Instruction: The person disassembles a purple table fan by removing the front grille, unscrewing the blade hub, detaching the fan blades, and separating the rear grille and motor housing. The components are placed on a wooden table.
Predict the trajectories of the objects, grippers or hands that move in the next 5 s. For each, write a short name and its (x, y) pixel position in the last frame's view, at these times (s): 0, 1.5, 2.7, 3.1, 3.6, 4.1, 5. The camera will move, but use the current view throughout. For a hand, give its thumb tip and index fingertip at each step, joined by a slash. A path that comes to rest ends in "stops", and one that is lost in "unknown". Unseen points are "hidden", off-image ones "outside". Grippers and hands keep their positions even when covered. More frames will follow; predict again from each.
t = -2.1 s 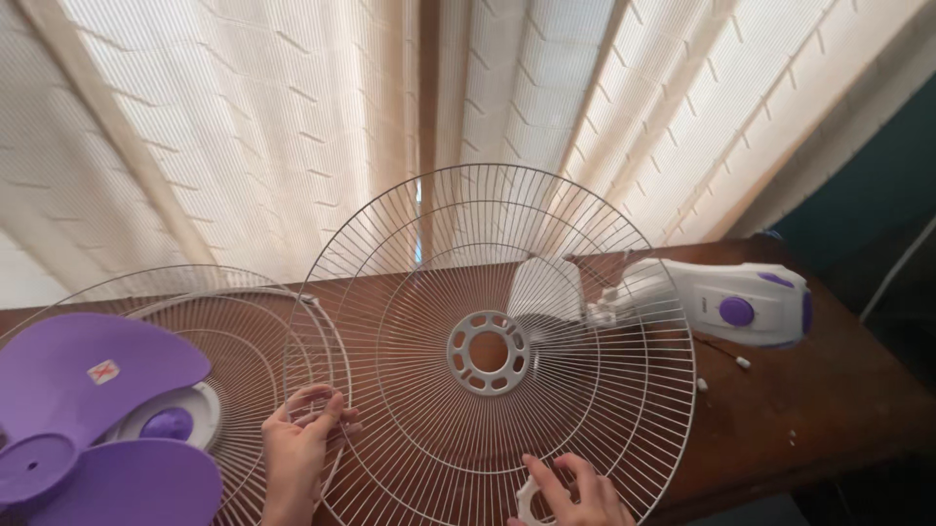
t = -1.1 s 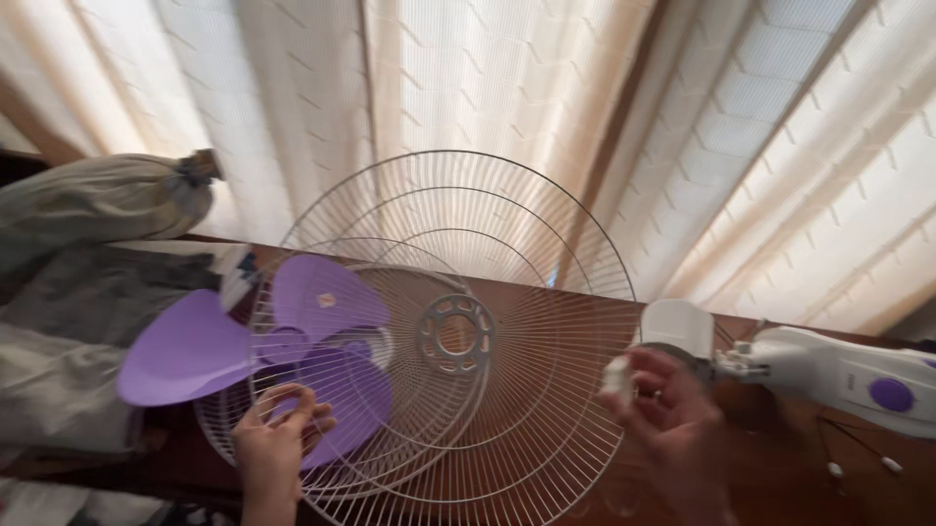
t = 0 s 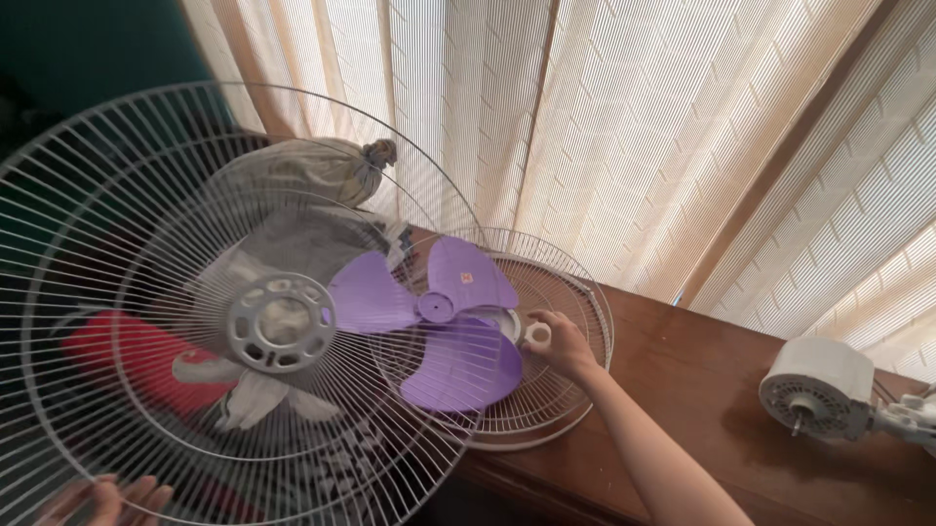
white wire rear fan grille: (281, 323) (632, 331) (628, 342) (608, 342) (627, 343) stops
white and purple fan motor body: (877, 409) (877, 409) outside outside outside outside outside
left hand: (145, 448)/(146, 447) (512, 380)/(511, 369) (531, 375)/(522, 371) (516, 372)/(492, 376) (529, 356)/(492, 353) (834, 412)/(761, 366) (875, 428)/(818, 421)
right hand: (523, 349)/(531, 317) (882, 470)/(898, 448) outside outside outside outside outside

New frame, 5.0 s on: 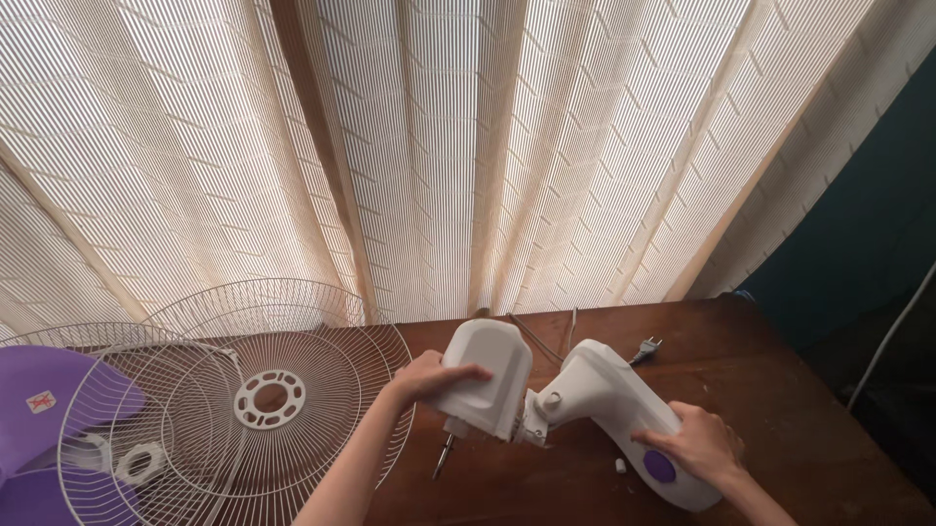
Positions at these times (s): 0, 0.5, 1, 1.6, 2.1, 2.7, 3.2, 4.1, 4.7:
white and purple fan motor body: (585, 392) (571, 381) (531, 385) (504, 416) (493, 419) (512, 425) (535, 409) (575, 390) (593, 358)
left hand: (483, 376)/(466, 379) (530, 283)/(506, 292) (564, 265)/(527, 259) (466, 275)/(457, 314) (457, 342)/(453, 314) (416, 322)/(450, 348) (408, 362)/(427, 334) (465, 377)/(469, 361) (487, 367)/(479, 333)
right hand: (634, 437)/(655, 429) (608, 425)/(611, 425) (560, 451)/(552, 459) (558, 482)/(548, 493) (556, 481)/(546, 489) (585, 482)/(581, 481) (597, 455)/(608, 442) (633, 424)/(657, 410) (645, 391)/(672, 366)

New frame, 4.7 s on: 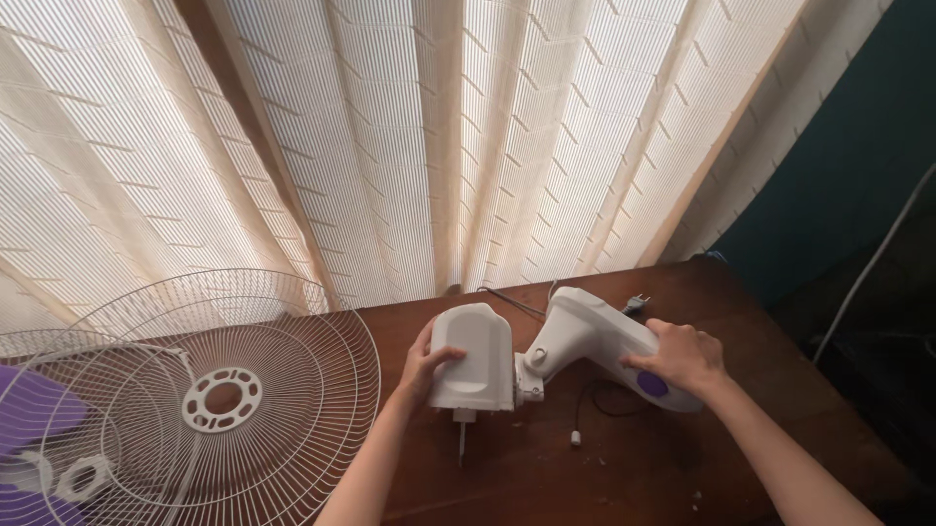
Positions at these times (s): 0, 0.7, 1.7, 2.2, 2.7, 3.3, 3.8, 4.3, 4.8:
white wire rear fan grille: (222, 399) (222, 399) (222, 399) (222, 399) (222, 399) (222, 399) (204, 395) (75, 478) (60, 482)
left hand: (459, 355)/(450, 318) (440, 373)/(423, 346) outside outside outside outside/(51, 516) outside/(2, 503) outside outside/(62, 483)
right hand: (621, 366)/(648, 338) (608, 374)/(631, 321) (511, 477)/(515, 448) (479, 509)/(475, 480) outside (324, 524)/(339, 510) outside/(323, 491) outside outside

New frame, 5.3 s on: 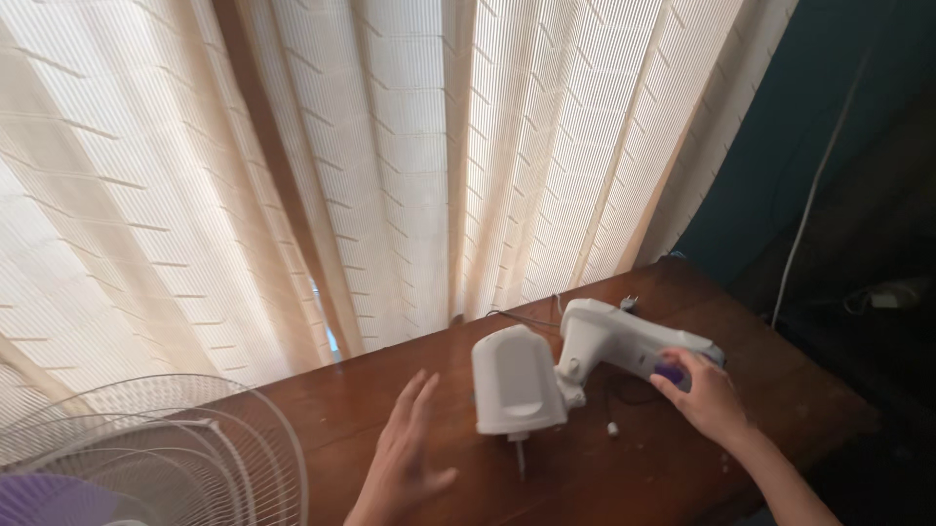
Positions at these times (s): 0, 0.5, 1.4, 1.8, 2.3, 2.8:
white and purple fan motor body: (591, 342) (590, 336) (556, 374) (534, 394) (536, 396) (523, 405)
left hand: (450, 472)/(429, 382) (502, 438)/(473, 325) (430, 457)/(419, 394) (386, 418)/(406, 421) (392, 406)/(401, 404) (402, 452)/(375, 404)
right hand: (651, 376)/(662, 350) (632, 344)/(654, 332) (587, 345)/(618, 335) (565, 356)/(590, 345) (483, 424)/(429, 352) (434, 466)/(387, 377)

